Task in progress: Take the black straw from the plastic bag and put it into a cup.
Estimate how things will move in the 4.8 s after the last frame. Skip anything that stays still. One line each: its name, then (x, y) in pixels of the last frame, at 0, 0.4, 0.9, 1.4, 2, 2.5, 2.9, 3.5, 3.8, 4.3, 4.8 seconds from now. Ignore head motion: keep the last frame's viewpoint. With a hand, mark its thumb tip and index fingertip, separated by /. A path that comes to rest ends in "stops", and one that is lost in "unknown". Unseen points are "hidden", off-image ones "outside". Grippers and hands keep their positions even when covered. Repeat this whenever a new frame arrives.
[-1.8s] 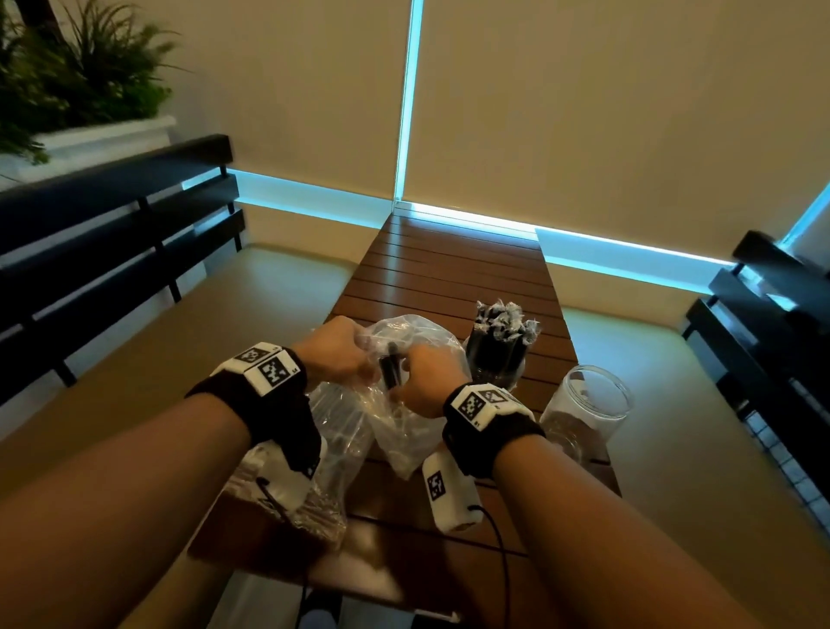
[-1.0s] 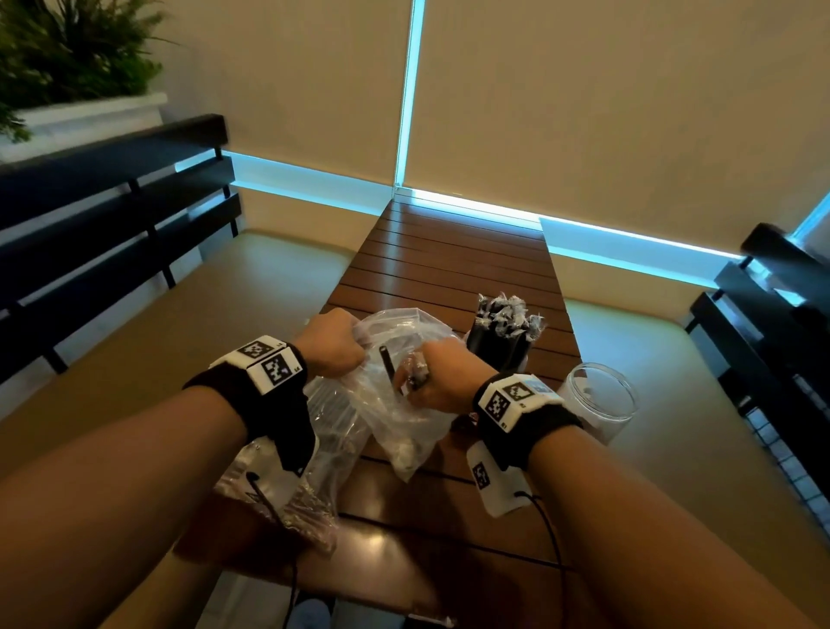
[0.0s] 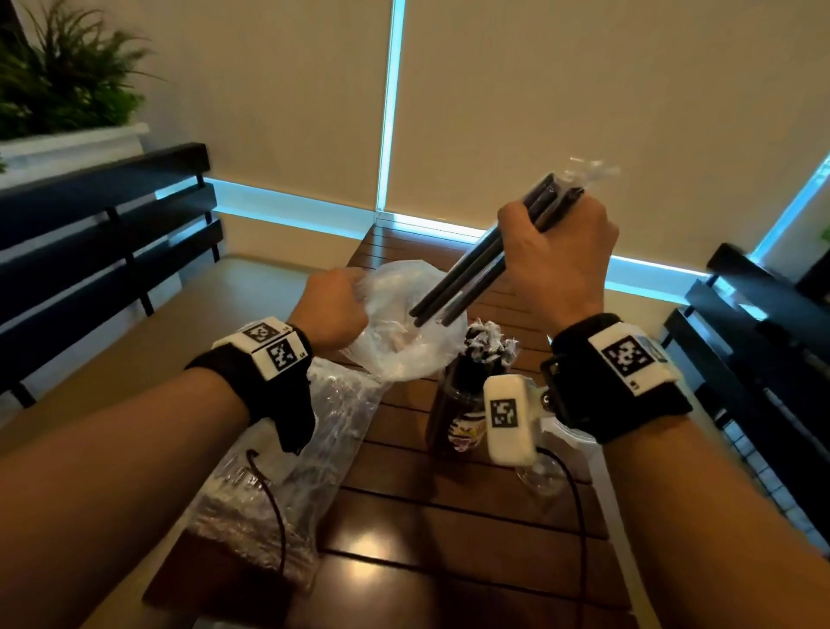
thin crumpled plastic bag: (402, 322) (411, 296) (415, 327) (408, 326) stops
bunch of black straws: (499, 252) (514, 268) (496, 299) (495, 272) (465, 285) (407, 251) (434, 269) (451, 288) (459, 324) (452, 337) hidden
left hand: (357, 305)/(365, 306) (370, 307)/(383, 272) (418, 346)/(394, 327) (478, 325)/(485, 288) (484, 315)/(456, 308) (437, 251)/(418, 277) (466, 246)/(446, 278) (478, 274)/(465, 301) (486, 315)/(467, 327) (504, 286)/(474, 237) (488, 322)/(483, 326)
right hand: (511, 196)/(514, 228) (543, 222)/(541, 251) (520, 261)/(519, 281) (498, 249)/(490, 267) (517, 184)/(458, 222) (494, 322)/(509, 285) (446, 389)/(508, 329) (446, 364)/(491, 334) (447, 370)/(492, 331) (441, 378)/(488, 339) (438, 379)/(485, 338)

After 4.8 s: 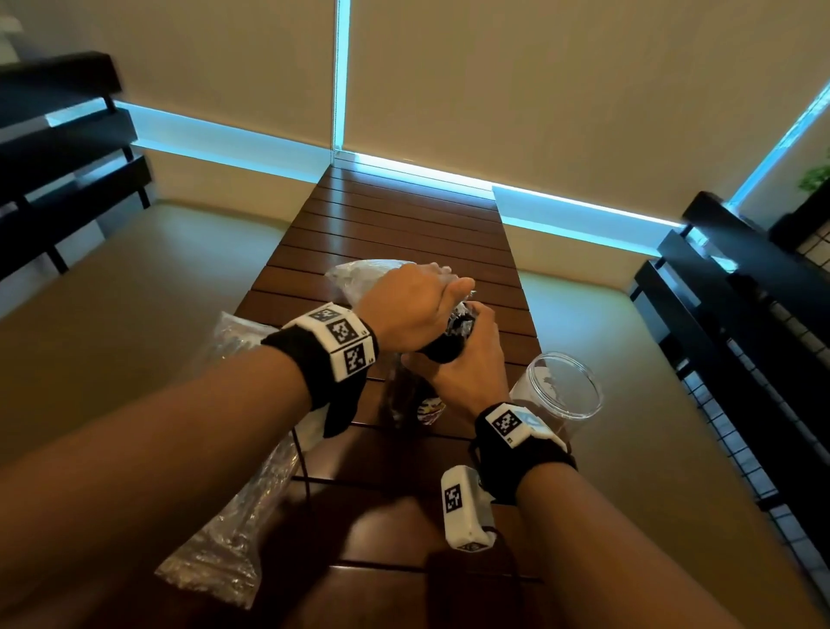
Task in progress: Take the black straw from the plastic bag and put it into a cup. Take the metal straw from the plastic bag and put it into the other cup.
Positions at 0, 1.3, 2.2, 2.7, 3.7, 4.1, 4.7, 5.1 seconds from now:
clear zip bag of metal straws: (246, 486) (246, 486) (224, 418) (243, 384) (341, 396) (303, 426) (312, 434) (363, 456)
clear plastic cup: (555, 398) (555, 398) (555, 398) (555, 398) (555, 398) (555, 398) (555, 398) (530, 425)
left hand: (465, 282)/(458, 286) (472, 264)/(432, 233) (221, 404)/(197, 412) (167, 262)/(191, 319) (280, 339)/(251, 371) (219, 266)/(195, 265) (281, 344)/(274, 321) (353, 400)/(357, 345)
right hand: (404, 354)/(461, 302) (394, 355)/(477, 288) (216, 494)/(252, 413) (304, 387)/(306, 401) (395, 351)/(403, 357) (428, 366)/(421, 364) (465, 341)/(471, 355) (515, 424)/(521, 415)

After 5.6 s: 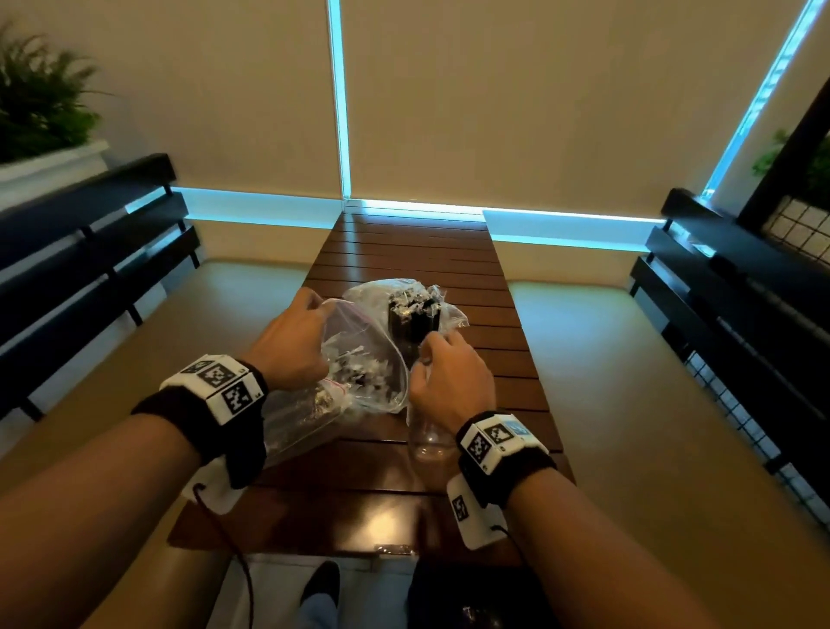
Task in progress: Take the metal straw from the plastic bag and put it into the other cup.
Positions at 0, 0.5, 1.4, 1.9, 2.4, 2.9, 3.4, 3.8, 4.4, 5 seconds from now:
clear zip bag of metal straws: (340, 383) (310, 413) (300, 398) (333, 415) (312, 407) (307, 409) (287, 415) (316, 429) stops
clear plastic cup: (433, 415) (380, 392) stops
bunch of wrapped metal straws: hidden hidden (334, 389) (376, 327) (335, 314) (356, 279) (461, 238) (464, 227) (390, 283) (478, 312)
left hand: (323, 356)/(341, 314) (303, 384)/(352, 328) (301, 376)/(322, 314) (357, 359)/(355, 346) (342, 344)/(336, 342) (351, 349)/(360, 321) (339, 407)/(351, 386) (334, 276)/(374, 320) (274, 187)/(344, 221) (372, 266)/(366, 286)
right hand: (416, 364)/(418, 359) (323, 404)/(333, 399) (336, 378)/(339, 372) (343, 328)/(357, 343) (311, 324)/(329, 329) (294, 300)/(317, 292) (437, 176)/(435, 221) (427, 166)/(429, 207) (343, 278)/(376, 317) (457, 272)/(446, 311)

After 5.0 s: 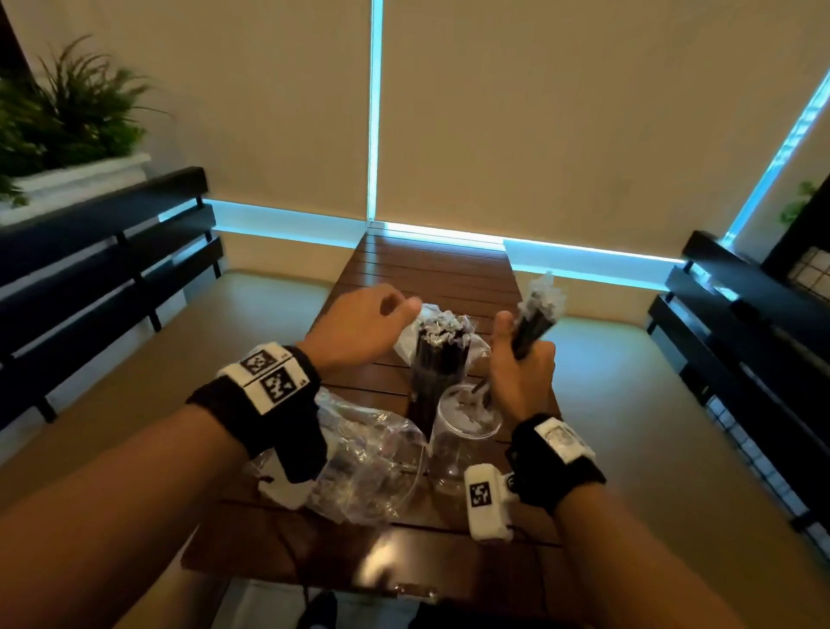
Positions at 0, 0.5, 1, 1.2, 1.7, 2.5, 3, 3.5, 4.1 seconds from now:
clear zip bag of metal straws: (357, 457) (315, 435) (323, 449) (333, 448) (321, 445) (308, 450) (302, 443) (329, 444) (326, 419)
bunch of wrapped metal straws: (516, 348) (450, 389) (446, 407) (454, 411) stops
bunch of wrapped metal straws: hidden hidden hidden hidden hidden hidden (418, 439) (462, 374) (419, 308)
left hand: (421, 298)/(410, 316) (397, 486)/(375, 443) (362, 427)/(357, 434) (353, 405)/(353, 414) (337, 396)/(352, 400) (335, 408)/(347, 414) (365, 400)/(368, 405) (409, 407)/(399, 372) (458, 301)/(437, 331)
right hand: (504, 309)/(487, 346) (415, 387)/(440, 404) (436, 363)/(465, 346) (383, 430)/(394, 440) (338, 440)/(344, 412) (349, 452)/(358, 440) (460, 461)/(476, 470) (506, 425)/(528, 452) (436, 385)/(444, 339)

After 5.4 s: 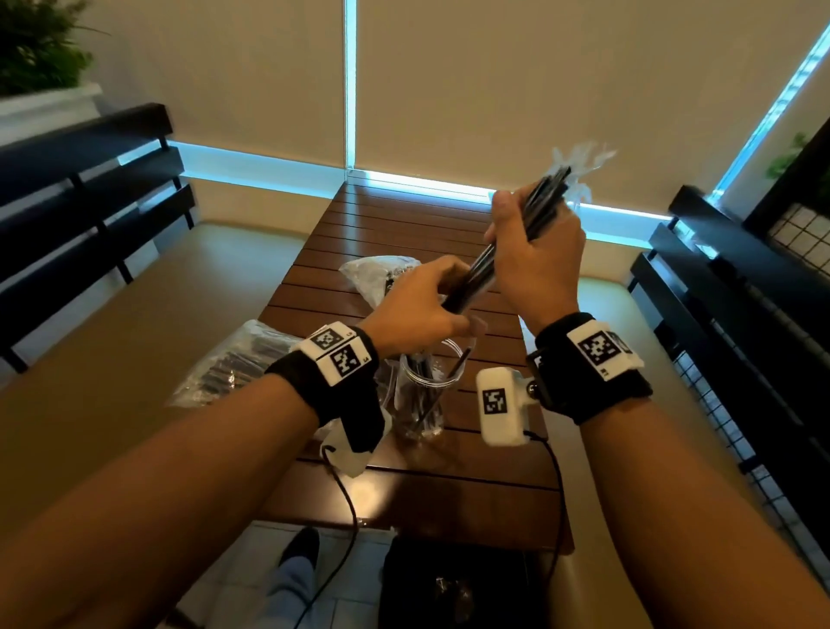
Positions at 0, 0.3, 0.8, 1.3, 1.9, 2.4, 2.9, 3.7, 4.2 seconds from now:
clear zip bag of metal straws: (253, 366) (253, 366) (253, 366) (253, 366) (253, 373) (228, 372) (219, 375) (248, 370) (273, 374)
bunch of wrapped metal straws: (508, 240) (492, 287) (457, 337) (446, 345) (437, 346) stops
bunch of wrapped metal straws: hidden hidden hidden hidden hidden hidden hidden (328, 379) (379, 375)
left hand: (485, 330)/(476, 285) (403, 334)/(408, 317) (416, 361)/(408, 358) (415, 360)/(411, 367) (344, 395)/(327, 374) (295, 376)/(293, 390) (298, 374)/(297, 384) (305, 347)/(312, 347) (321, 356)/(322, 365)
right hand: (502, 188)/(496, 218) (494, 228)/(489, 263) (436, 321)/(455, 326) (437, 315)/(434, 304) (362, 381)/(365, 388) (312, 409)/(315, 398) (303, 425)/(312, 405) (339, 396)/(349, 394) (418, 385)/(443, 394)

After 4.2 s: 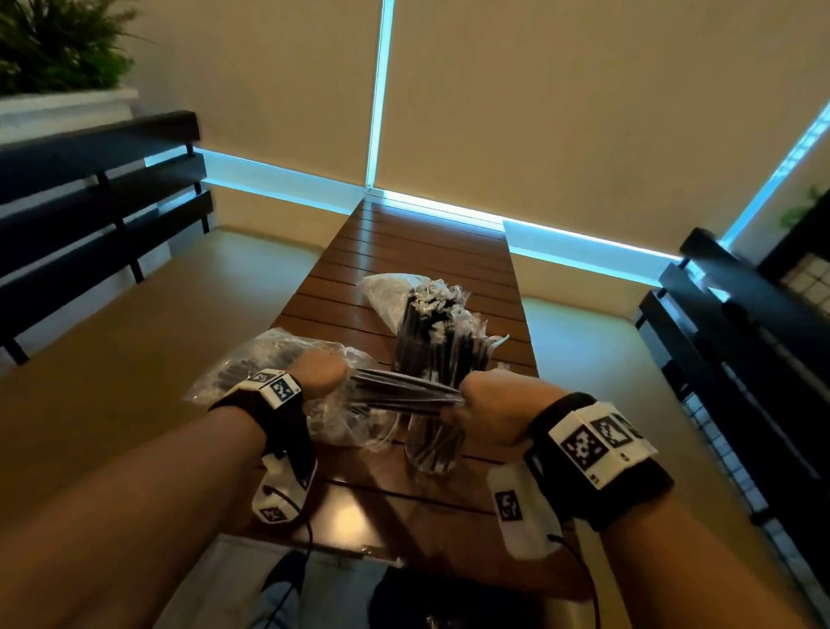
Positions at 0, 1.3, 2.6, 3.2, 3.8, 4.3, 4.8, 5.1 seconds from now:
clear zip bag of metal straws: (292, 383) (276, 373) stops
bunch of wrapped metal straws: (405, 392) (420, 182) (433, 251) (468, 314) (440, 295) (444, 320) (438, 356) hidden
left hand: (338, 368)/(337, 377) (471, 132)/(445, 164) (475, 243)/(443, 264) (509, 309)/(479, 332) (473, 274)/(449, 299) (487, 316)/(453, 325) (490, 308)/(442, 261) (490, 356)/(477, 320)
right hand: (445, 405)/(470, 417) (378, 339)/(388, 335) (506, 363)/(530, 322) (426, 386)/(461, 342) (437, 381)/(464, 354) (436, 380)/(452, 358) (418, 376)/(438, 359) (423, 377)/(445, 354)

